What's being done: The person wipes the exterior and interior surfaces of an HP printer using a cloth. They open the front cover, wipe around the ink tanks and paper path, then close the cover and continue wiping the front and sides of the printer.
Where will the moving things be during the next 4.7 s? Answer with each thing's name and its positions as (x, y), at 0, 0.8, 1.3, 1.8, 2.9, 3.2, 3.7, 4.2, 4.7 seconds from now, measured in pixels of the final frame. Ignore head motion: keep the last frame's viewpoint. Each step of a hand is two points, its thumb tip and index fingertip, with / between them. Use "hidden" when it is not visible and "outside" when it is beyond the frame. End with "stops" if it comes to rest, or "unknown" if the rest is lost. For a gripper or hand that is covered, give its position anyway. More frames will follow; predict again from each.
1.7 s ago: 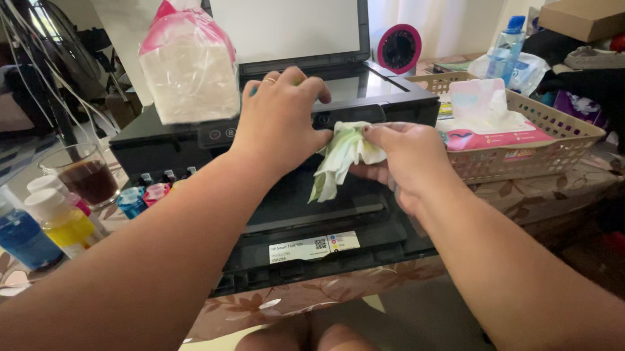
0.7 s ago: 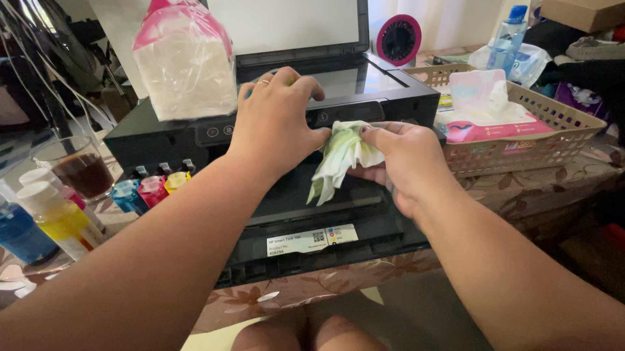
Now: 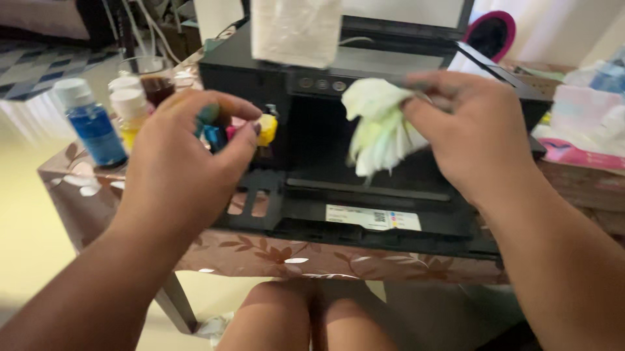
stained white wipe: (381, 122) (172, 65) (265, 63) (423, 193) (420, 179) (411, 171) (426, 186) (440, 199) (430, 191)
left hand: (255, 128)/(251, 118) (181, 162)/(185, 146) (186, 163)/(190, 148) (239, 170)/(245, 158) (351, 232)/(338, 214) (346, 235)/(342, 217) (340, 246)/(343, 223) (333, 216)/(330, 193) (346, 193)/(339, 163)
right hand: (409, 105)/(405, 85) (211, 71)/(185, 61) (282, 41)/(260, 29) (455, 167)/(443, 154) (435, 188)/(423, 170) (417, 190)/(427, 196) (423, 183)/(431, 183) (432, 181)/(435, 180) (424, 178)/(422, 176)

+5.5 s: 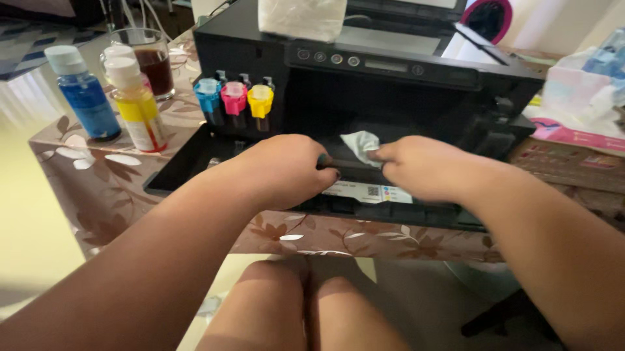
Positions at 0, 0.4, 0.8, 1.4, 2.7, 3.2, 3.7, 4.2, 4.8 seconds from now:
stained white wipe: (362, 146) (333, 151) (307, 140) (305, 133) (385, 164) (420, 173) (415, 197) (402, 212) (356, 148)
black printer front cover: (357, 198) (357, 198) (357, 198) (357, 198) (357, 198) (357, 198) (371, 126) (372, 126) (359, 197)
left hand: (332, 179)/(325, 178) (327, 169)/(301, 169) (310, 172)/(283, 181) (309, 168)/(283, 177) (305, 173)/(298, 169) (359, 254)/(372, 254) (330, 119)/(346, 138) (330, 115)/(348, 134) (317, 191)/(333, 217)
right hand: (387, 165)/(373, 157) (348, 157)/(342, 141) (317, 150)/(311, 144) (317, 157)/(307, 143) (404, 170)/(395, 160) (441, 192)/(430, 173) (438, 214)/(433, 192) (423, 222)/(409, 210) (367, 135)/(355, 113)

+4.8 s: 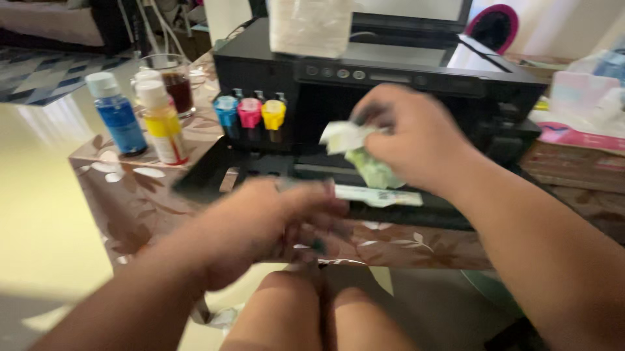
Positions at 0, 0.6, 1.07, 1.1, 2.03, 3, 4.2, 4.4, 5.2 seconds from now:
stained white wipe: (361, 153) (281, 159) (284, 163) (283, 164) (278, 162) (288, 165) (272, 152) (282, 100) (251, 184)
black printer front cover: (366, 200) (345, 199) (345, 199) (345, 199) (345, 199) (345, 199) (345, 199) (345, 199) (359, 197)
cyan ink tank cap: (227, 107) (227, 107) hidden hidden hidden (226, 91) (223, 87) stops
magenta ink tank cap: (250, 110) (250, 110) (248, 83) (247, 80) (252, 94) (246, 88) stops
yellow ink tank cap: (273, 112) (269, 88) stops
left hand: (325, 193)/(342, 218) (235, 134)/(242, 120) (247, 122)/(249, 86) (246, 121)/(248, 84) (239, 102)/(254, 85) (204, 122)/(215, 118) (203, 102)/(212, 76) (226, 162)/(235, 149) (237, 228)/(234, 194)
right hand: (371, 140)/(359, 120) (299, 153)/(272, 88) (297, 155)/(277, 77) (297, 156)/(277, 77) (302, 153)/(277, 77) (302, 162)/(287, 147) (295, 144)/(278, 120) (306, 101)/(291, 86) (269, 182)/(256, 174)

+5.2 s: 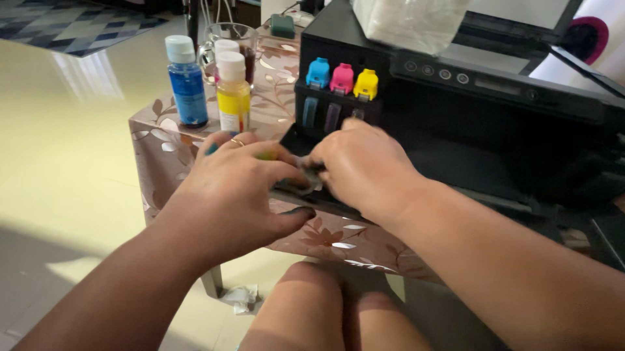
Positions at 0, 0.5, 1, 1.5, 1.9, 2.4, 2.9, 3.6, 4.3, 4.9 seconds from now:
stained white wipe: (309, 175) (279, 172) (292, 175) (287, 171) (283, 169) (278, 165) (285, 178) (311, 172) (334, 167) (291, 163)
black printer front cover: (430, 210) (388, 215) (391, 216) (336, 207) (332, 204) (354, 208) (486, 208) (482, 214) (411, 216) (382, 213)
left hand: (302, 223)/(299, 187) (294, 218)/(291, 167) (323, 211)/(306, 175) (299, 210)/(274, 187) (294, 208)/(273, 180) (308, 206)/(280, 135) (309, 209)/(286, 129) (311, 211)/(288, 99) (306, 207)/(251, 92) (303, 214)/(250, 112)
right hand: (328, 177)/(314, 166) (304, 174)/(298, 169) (302, 180)/(301, 183) (289, 157)/(287, 157) (293, 172)/(292, 172) (301, 176)/(286, 174) (298, 188)/(303, 204) (320, 225)/(314, 209) (353, 171)/(335, 162) (316, 164)/(282, 158)

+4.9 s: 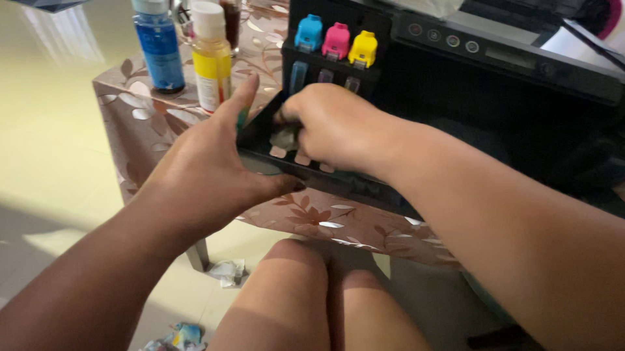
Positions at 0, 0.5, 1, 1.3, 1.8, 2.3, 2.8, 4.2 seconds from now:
stained white wipe: (285, 135) (309, 163) (435, 213) (522, 235) (494, 223) (456, 217) (441, 219) (391, 230)
black printer front cover: (381, 193) (465, 189) (410, 187) (436, 196) (441, 195) (420, 191) (411, 190) (362, 172)
left hand: (296, 189)/(241, 73) (300, 185)/(254, 73) (289, 184)/(245, 84) (300, 189)/(290, 89) (368, 211)/(359, 198) (318, 196)/(305, 182) (330, 195)/(312, 178) (319, 195)/(310, 174)
right hand: (312, 137)/(276, 130) (335, 170)/(306, 173) (450, 215)/(427, 206) (533, 224)/(517, 224) (509, 231)/(500, 223) (491, 238)/(447, 213) (448, 208)/(432, 198) (408, 231)/(398, 215)

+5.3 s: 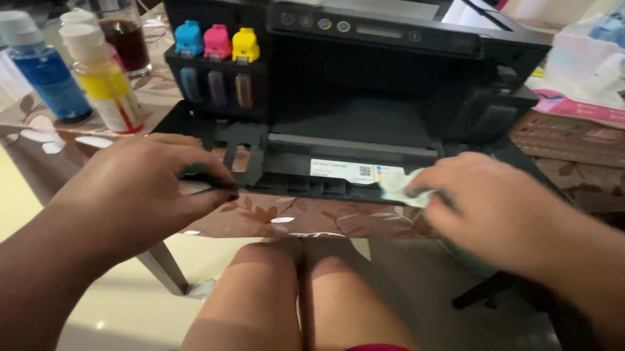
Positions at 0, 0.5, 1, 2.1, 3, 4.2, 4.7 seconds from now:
stained white wipe: (403, 187) (539, 110) (472, 131) (496, 103) (529, 98) (486, 129) (355, 139)
black printer front cover: (347, 177) (355, 134) (368, 86) stops
left hand: (231, 198)/(218, 185) (211, 124)/(185, 78) (237, 88)/(222, 29) (238, 70)/(222, 2) (192, 92)/outside (250, 41)/outside (321, 93)/(331, 107)
right hand: (428, 202)/(418, 191) (573, 142)/(560, 119) (504, 152)/(488, 136) (532, 111)/(517, 93) (570, 89)/(555, 70) (530, 121)/(518, 100) (379, 161)/(380, 107)

